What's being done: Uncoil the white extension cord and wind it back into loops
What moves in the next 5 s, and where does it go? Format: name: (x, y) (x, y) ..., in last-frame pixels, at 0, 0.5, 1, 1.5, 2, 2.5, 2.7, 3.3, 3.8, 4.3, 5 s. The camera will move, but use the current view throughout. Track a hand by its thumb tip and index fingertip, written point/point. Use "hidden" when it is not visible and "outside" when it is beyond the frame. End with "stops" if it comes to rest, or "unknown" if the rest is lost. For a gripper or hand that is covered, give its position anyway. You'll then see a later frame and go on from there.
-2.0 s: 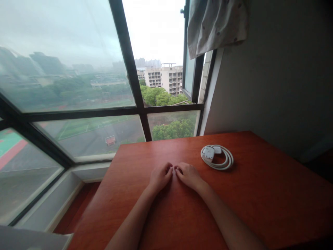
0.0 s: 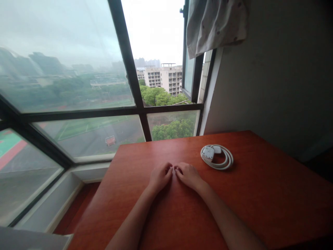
white extension cord: (216, 156) (216, 156) (216, 156) (216, 156) (216, 156) (216, 156) (216, 156) (212, 156) (178, 168) stops
left hand: (171, 169)/(172, 168) (171, 169)/(173, 168) (171, 169)/(172, 167) (173, 164)/(172, 166) (173, 167)/(173, 165) (172, 167)/(173, 165) (172, 167)/(173, 165) (173, 166)/(173, 164) (172, 164)/(168, 155) (171, 170)/(171, 155) (170, 169)/(171, 155)
right hand: (177, 170)/(175, 169) (177, 170)/(175, 170) (177, 170)/(175, 170) (178, 170)/(175, 170) (177, 170)/(174, 169) (176, 170)/(174, 170) (188, 156)/(183, 153) (220, 153)/(222, 149) (186, 163)/(185, 158) stops

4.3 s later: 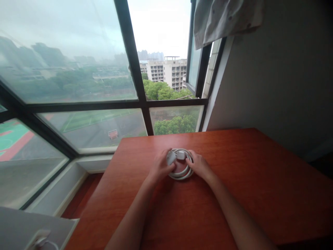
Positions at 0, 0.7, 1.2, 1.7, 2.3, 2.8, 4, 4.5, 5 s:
white extension cord: (180, 163) (180, 163) (182, 164) (184, 162) (186, 161) (187, 161) (187, 163) stops
left hand: (173, 164)/(173, 150) (172, 164)/(172, 149) (173, 164)/(178, 149) (174, 161)/(171, 148) (170, 161)/(171, 151) (169, 161)/(171, 153) (171, 160)/(169, 161) (170, 162)/(169, 161) (174, 160)/(173, 160)
right hand: (187, 159)/(186, 154) (188, 159)/(186, 154) (190, 153)/(188, 151) (196, 148)/(193, 148) (201, 146)/(199, 147) (203, 146)/(201, 147) (191, 158)/(191, 155) (187, 156)/(186, 153) (189, 157)/(188, 158)

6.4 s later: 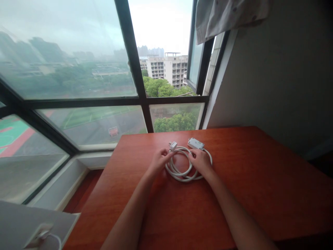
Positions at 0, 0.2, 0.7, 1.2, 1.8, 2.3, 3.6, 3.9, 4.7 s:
white extension cord: (188, 162) (189, 161) (182, 159) (174, 159) (175, 158) (178, 159) (179, 156) (181, 154) (179, 152)
left hand: (174, 153)/(170, 157) (173, 150)/(170, 155) (149, 141)/(148, 146) (129, 143)/(128, 147) (134, 143)/(132, 146) unknown
right hand: (190, 154)/(188, 153) (189, 154)/(187, 152) (192, 154)/(190, 153) (195, 153)/(193, 152) (206, 153)/(208, 156) (223, 150)/(222, 152) (196, 151)/(195, 144) (196, 149)/(196, 141) (208, 142)/(208, 137)

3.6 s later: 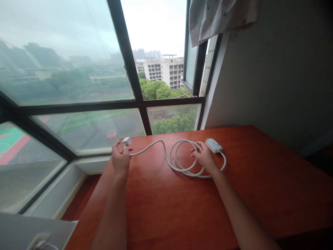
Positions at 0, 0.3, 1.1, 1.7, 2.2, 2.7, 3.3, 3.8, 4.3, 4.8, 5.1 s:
white extension cord: (178, 158) (180, 155) (177, 154) (176, 156) (180, 156) (181, 156) (185, 152) (184, 154) (186, 155) (190, 163) (182, 162)
left hand: (128, 148)/(126, 144) (138, 147)/(139, 146) (108, 153)/(106, 152) (115, 147)/(108, 143) (157, 153)/(160, 150) (177, 163)/(173, 167) (153, 144)/(159, 146) (162, 145)/(167, 150) (182, 155)/(183, 153) (196, 163)/(195, 165) (184, 155)/(185, 159)
right hand: (194, 152)/(194, 145) (194, 150)/(194, 142) (206, 143)/(206, 138) (212, 147)/(211, 144) (208, 151)/(208, 145) (216, 150)/(217, 145) (184, 155)/(183, 153) (182, 157)/(175, 155) (183, 157)/(179, 152) (211, 152)/(214, 143) (196, 162)/(190, 153)

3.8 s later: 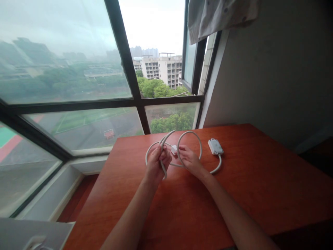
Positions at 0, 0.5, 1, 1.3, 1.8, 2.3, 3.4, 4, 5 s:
white extension cord: (183, 153) (185, 154) (189, 161) (181, 161) (179, 148) (175, 154) (175, 158) (176, 159) (180, 161)
left hand: (161, 145)/(166, 149) (182, 154)/(182, 152) (195, 162)/(194, 164) (183, 154)/(184, 158) (160, 144)/(161, 146) (165, 147)/(165, 150) unknown
right hand: (181, 156)/(174, 154) (182, 156)/(177, 151) (209, 150)/(212, 141) (195, 161)/(188, 152) (239, 137)/(237, 135) (214, 141)/(217, 135) (203, 149)/(205, 140) (204, 153)/(203, 146) (202, 155)/(200, 145)

